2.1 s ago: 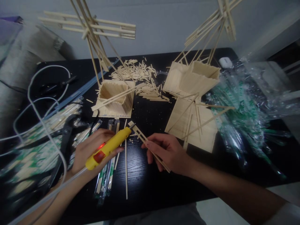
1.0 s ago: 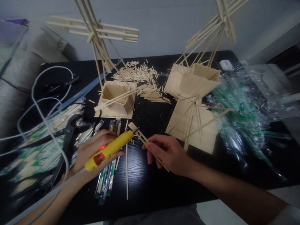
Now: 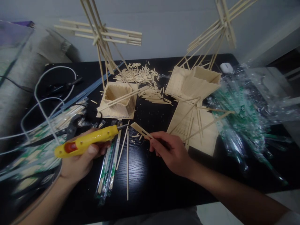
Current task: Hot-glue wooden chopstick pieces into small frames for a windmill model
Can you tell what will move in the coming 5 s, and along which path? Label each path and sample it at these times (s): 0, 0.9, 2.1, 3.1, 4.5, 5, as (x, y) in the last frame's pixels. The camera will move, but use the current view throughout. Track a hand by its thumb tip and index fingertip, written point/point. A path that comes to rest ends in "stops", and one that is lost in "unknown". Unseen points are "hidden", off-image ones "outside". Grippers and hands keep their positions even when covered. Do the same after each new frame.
yellow hot glue gun: (88, 141) (88, 142) (90, 143) (103, 150) (104, 149) (108, 151)
left hand: (95, 145)/(105, 140) (98, 147)/(104, 148) (99, 149)/(107, 145) (122, 152)/(118, 146) (120, 147)/(117, 141) (122, 148)/(119, 141)

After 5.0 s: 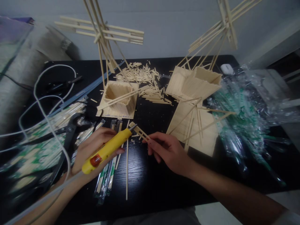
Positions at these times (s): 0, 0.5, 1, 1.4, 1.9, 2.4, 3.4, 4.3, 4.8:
yellow hot glue gun: (108, 150) (109, 149) (110, 149) (93, 142) (97, 141) (101, 140) (111, 150) (107, 147) (108, 148)
left hand: (122, 147)/(119, 141) (124, 147)/(120, 142) (125, 148)/(121, 141) (112, 138)/(108, 136) unknown
right hand: (146, 140)/(143, 144) (146, 141)/(142, 145) (146, 140)/(143, 145) (145, 143)/(143, 144) (148, 139)/(140, 146) (146, 142)/(143, 155) (146, 142)/(144, 154) (147, 139)/(143, 147) (147, 141)/(142, 149)

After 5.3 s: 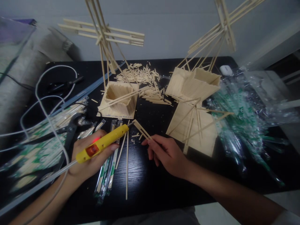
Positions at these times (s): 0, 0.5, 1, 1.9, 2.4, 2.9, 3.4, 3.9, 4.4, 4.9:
yellow hot glue gun: (103, 143) (110, 147) (105, 143) (112, 149) (113, 149) (112, 146) (111, 145) (113, 147) (111, 144) (115, 148)
left hand: (115, 142)/(107, 148) (121, 147)/(111, 150) (118, 143)/(112, 144) (125, 148)/(121, 144) (125, 147)/(121, 144) (124, 145)/(122, 142) (124, 145)/(120, 142) (123, 146)/(119, 144) (123, 146)/(120, 144) (126, 146)/(120, 146)
right hand: (148, 140)/(142, 148) (148, 138)/(143, 147) (147, 139)/(143, 148) (145, 140)/(144, 152) stops

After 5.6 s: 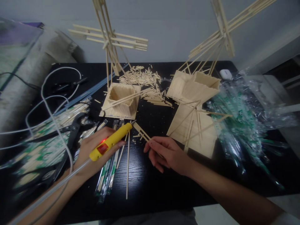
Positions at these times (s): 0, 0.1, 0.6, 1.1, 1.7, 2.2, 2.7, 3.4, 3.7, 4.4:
yellow hot glue gun: (112, 141) (111, 141) (112, 141) (115, 145) (103, 136) (109, 145) (89, 133) (101, 135) (102, 136) (101, 134)
narrow slotted chopstick frame: (150, 141) (150, 141) (151, 141) (151, 141) (151, 141) (152, 141) (151, 143) (151, 143) (154, 141) (144, 176)
left hand: (123, 141)/(119, 139) (122, 141)/(119, 139) (123, 142)/(120, 141) (125, 145)/(120, 143) (115, 134)/(112, 135) (122, 144)/(119, 142) (105, 130)/(107, 134) (125, 143)/(114, 146) (127, 145)/(115, 145) (124, 145)/(114, 143)
right hand: (147, 141)/(146, 153) (147, 141)/(146, 153) (146, 141)/(146, 153) (146, 140)/(142, 150) (148, 139)/(144, 150) (151, 137)/(144, 149) (148, 144)/(144, 148) (147, 145)/(147, 145) (148, 143)/(154, 146) (144, 164)/(138, 170)

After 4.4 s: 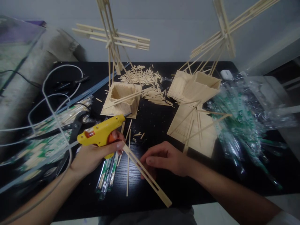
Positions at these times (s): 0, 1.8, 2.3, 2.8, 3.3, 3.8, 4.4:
yellow hot glue gun: (102, 132) hidden (104, 138) (110, 142) (108, 141) (105, 139) hidden
narrow slotted chopstick frame: (144, 173) (148, 148) (147, 150) (148, 149) stops
right hand: (145, 162)/(138, 168) (143, 151)/(145, 155) (143, 152)/(145, 157) (142, 152)/(146, 156) (141, 154)/(146, 158) (141, 156)/(146, 160) (142, 154)/(147, 155)

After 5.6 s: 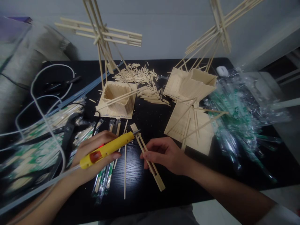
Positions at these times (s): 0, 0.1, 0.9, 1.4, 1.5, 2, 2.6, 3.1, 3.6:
yellow hot glue gun: (107, 149) (104, 146) (106, 150) (103, 148) (102, 145) (103, 148) (98, 147) (96, 148) (92, 144)
left hand: (119, 151)/(118, 147) (118, 148)/(117, 146) (119, 152)/(118, 148) (118, 149)/(116, 147) (115, 146)/(114, 144) (117, 149)/(116, 147) (113, 147)/(110, 147) (114, 149)/(107, 151) (111, 145)/(107, 147)
right hand: (140, 158)/(144, 160) (140, 159)/(143, 160) (140, 159)/(141, 159) (141, 157)/(140, 156) (142, 157)/(140, 156) (141, 157)/(141, 157) (140, 155)/(140, 155) stops

